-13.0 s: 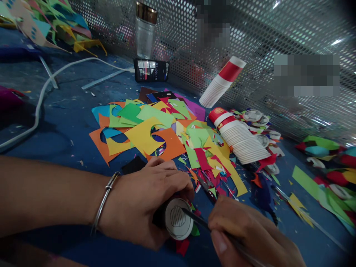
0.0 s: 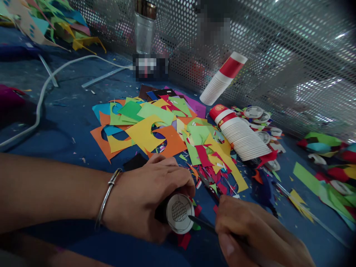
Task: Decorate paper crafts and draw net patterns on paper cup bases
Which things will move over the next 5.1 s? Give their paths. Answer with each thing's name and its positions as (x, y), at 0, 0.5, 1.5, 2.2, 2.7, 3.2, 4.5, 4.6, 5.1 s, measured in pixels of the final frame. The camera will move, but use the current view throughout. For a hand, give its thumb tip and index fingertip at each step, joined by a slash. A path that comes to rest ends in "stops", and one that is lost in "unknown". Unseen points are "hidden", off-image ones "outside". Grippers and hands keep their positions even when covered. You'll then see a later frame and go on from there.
clear pen with black grip and cap: (248, 242) (258, 250) hidden (237, 250) (242, 242) (242, 241) (253, 247) (254, 248) (262, 244)

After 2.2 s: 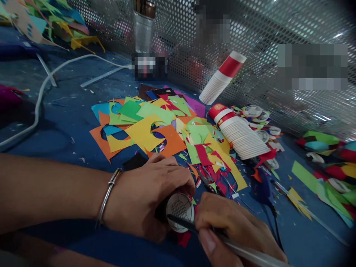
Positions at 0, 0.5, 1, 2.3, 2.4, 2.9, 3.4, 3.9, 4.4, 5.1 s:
clear pen with black grip and cap: (236, 248) (242, 239) (241, 238) (252, 244) (253, 246) (261, 242) (247, 235) (246, 236) (246, 237) (247, 244)
left hand: (167, 228)/(190, 201) (169, 224)/(189, 199) (168, 224)/(189, 199) (169, 227)/(190, 200) (169, 226)/(189, 199) (172, 227)/(190, 201) (169, 231)/(189, 202) (170, 234)/(188, 202) (170, 232)/(188, 202) (173, 231)/(190, 201)
right hand: (212, 219)/(202, 235) (215, 216)/(207, 231) (215, 212)/(205, 224) (215, 224)/(215, 240) (216, 224)/(217, 242) (221, 214)/(218, 233) (212, 209)/(207, 223) (211, 209)/(207, 219) (213, 209)/(207, 222) (212, 213)/(205, 225)

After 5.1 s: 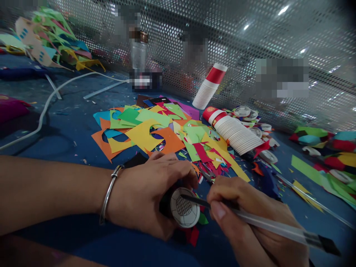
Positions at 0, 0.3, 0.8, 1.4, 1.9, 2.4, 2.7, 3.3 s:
clear pen with black grip and cap: (254, 220) (248, 215) (253, 222) (254, 224) (249, 221) stops
right hand: (216, 198)/(210, 210) (211, 194)/(205, 205) (216, 197)/(211, 211) (217, 200)/(214, 215) (212, 199)/(208, 211) (211, 200)/(207, 215) (212, 201)/(207, 214) (210, 200)/(204, 213)

